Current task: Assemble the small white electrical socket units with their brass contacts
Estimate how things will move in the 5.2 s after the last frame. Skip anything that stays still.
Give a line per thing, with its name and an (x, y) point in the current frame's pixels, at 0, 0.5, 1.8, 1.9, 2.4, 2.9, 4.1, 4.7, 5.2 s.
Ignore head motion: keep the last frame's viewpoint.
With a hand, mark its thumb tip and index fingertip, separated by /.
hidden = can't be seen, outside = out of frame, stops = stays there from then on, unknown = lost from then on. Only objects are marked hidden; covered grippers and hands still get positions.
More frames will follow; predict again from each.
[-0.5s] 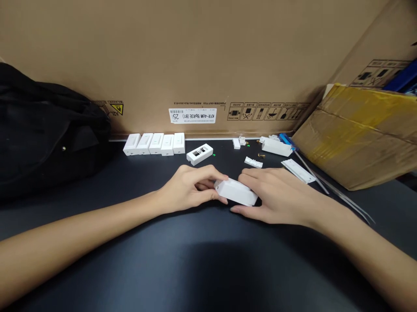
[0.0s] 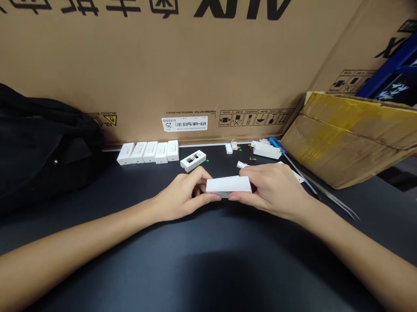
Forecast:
white socket unit with green indicator: (229, 185) (230, 188) (228, 188) (228, 186) (229, 186) (231, 186) (223, 198) (224, 200) (234, 206)
left hand: (221, 198)/(210, 188) (222, 200)/(212, 191) (223, 212)/(210, 189) (223, 213)/(212, 189) (220, 204)/(214, 188) (219, 198)/(214, 186) (218, 204)/(223, 193) (223, 214)/(221, 194) (210, 206)/(221, 205)
right hand: (228, 196)/(250, 190) (228, 195)/(256, 193) (225, 197)/(247, 194) (227, 197)/(246, 193) (225, 202)/(241, 197) (229, 195)/(248, 195) (225, 203)/(216, 186) (224, 203)/(238, 203) (230, 221)/(236, 203)

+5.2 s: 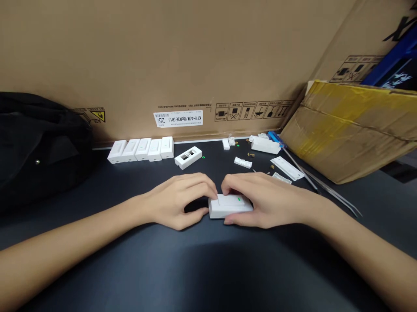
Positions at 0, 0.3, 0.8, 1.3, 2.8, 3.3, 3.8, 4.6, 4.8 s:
white socket unit with green indicator: (230, 205) (238, 193) (186, 140) (178, 147) stops
white socket cover with cutouts: (188, 157) (193, 154) (192, 175) (190, 201) (202, 192) (202, 192) (209, 193) (202, 184) (204, 186)
wide white back plate: hidden hidden hidden hidden (260, 160) (252, 181) (271, 138) hidden hidden
left hand: (205, 205)/(216, 203) (193, 173)/(197, 167) (205, 196)/(200, 199) (206, 197)/(203, 201) (171, 156)/(179, 149) (189, 183)/(207, 182) (197, 193)/(202, 188) (191, 169)/(196, 171) (193, 172)/(197, 176)
right hand: (226, 221)/(232, 201) (239, 200)/(230, 188) (182, 143)/(186, 134) (176, 154)/(178, 145) (257, 153)/(244, 146) (246, 180)/(230, 167) (266, 140)/(276, 139) (277, 149)/(269, 150) (285, 151)/(271, 148)

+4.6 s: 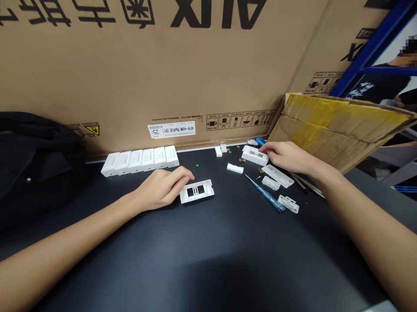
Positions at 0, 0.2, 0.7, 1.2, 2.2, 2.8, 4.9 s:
white socket cover with cutouts: (197, 192) (199, 193) (200, 194) (201, 195) (201, 195) (195, 193) (183, 193)
wide white back plate: hidden hidden hidden hidden (256, 144) (223, 179) (223, 203)
left hand: (185, 177)/(191, 179) (187, 180)/(191, 184) (194, 192)/(190, 193) (194, 191)/(188, 195) (193, 192)/(188, 196) (181, 192)/(185, 193) (176, 176)/(186, 185)
right hand: (265, 153)/(259, 155) (273, 156)/(260, 153) (271, 154)/(260, 152) (269, 155)/(257, 153) (267, 155)/(262, 151) (240, 178)/(237, 181) (285, 170)/(278, 174)

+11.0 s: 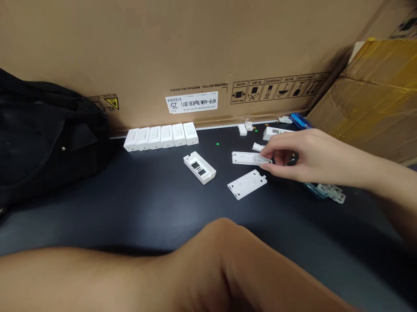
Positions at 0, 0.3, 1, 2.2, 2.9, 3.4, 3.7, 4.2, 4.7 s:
wide white back plate: (247, 184) (247, 184) (255, 199) (256, 228) stops
narrow white back plate: (250, 159) (252, 159) (258, 164) stops
small white contact holder: (264, 160) (267, 160) (265, 167) (245, 183) (245, 185) stops
small brass contact: hidden hidden hidden hidden hidden hidden hidden (273, 139) (257, 182)
right hand: (262, 168)/(267, 165) (264, 170)/(268, 167) (266, 174)/(266, 171) (259, 133)/(250, 130) (271, 138)/(261, 137) (277, 140)/(270, 141) (277, 145)/(273, 148) (281, 143)/(280, 144) (264, 179)/(264, 188)

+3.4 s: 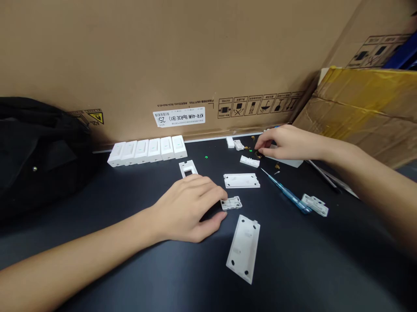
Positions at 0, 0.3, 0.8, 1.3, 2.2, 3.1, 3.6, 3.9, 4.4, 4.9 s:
small brass contact: hidden hidden (258, 152) (243, 197) (234, 198) (232, 201) (231, 201) (233, 201) (231, 204) (233, 206)
left hand: (223, 211)/(225, 202) (212, 208)/(221, 198) (212, 205)/(221, 196) (226, 211)/(224, 199) (220, 206)/(217, 203) (226, 211)/(226, 208) (227, 210)/(226, 207) (227, 211)/(227, 206) (225, 207)/(225, 208) (223, 207)/(226, 208)
right hand: (262, 152)/(257, 153) (263, 157)/(259, 160) (266, 155)/(265, 156) (249, 194)/(250, 204) (246, 193)/(243, 202) (239, 198)/(238, 209) (244, 196)/(238, 209) (244, 197)/(239, 208) (241, 201)/(239, 212) (241, 205)/(241, 216)

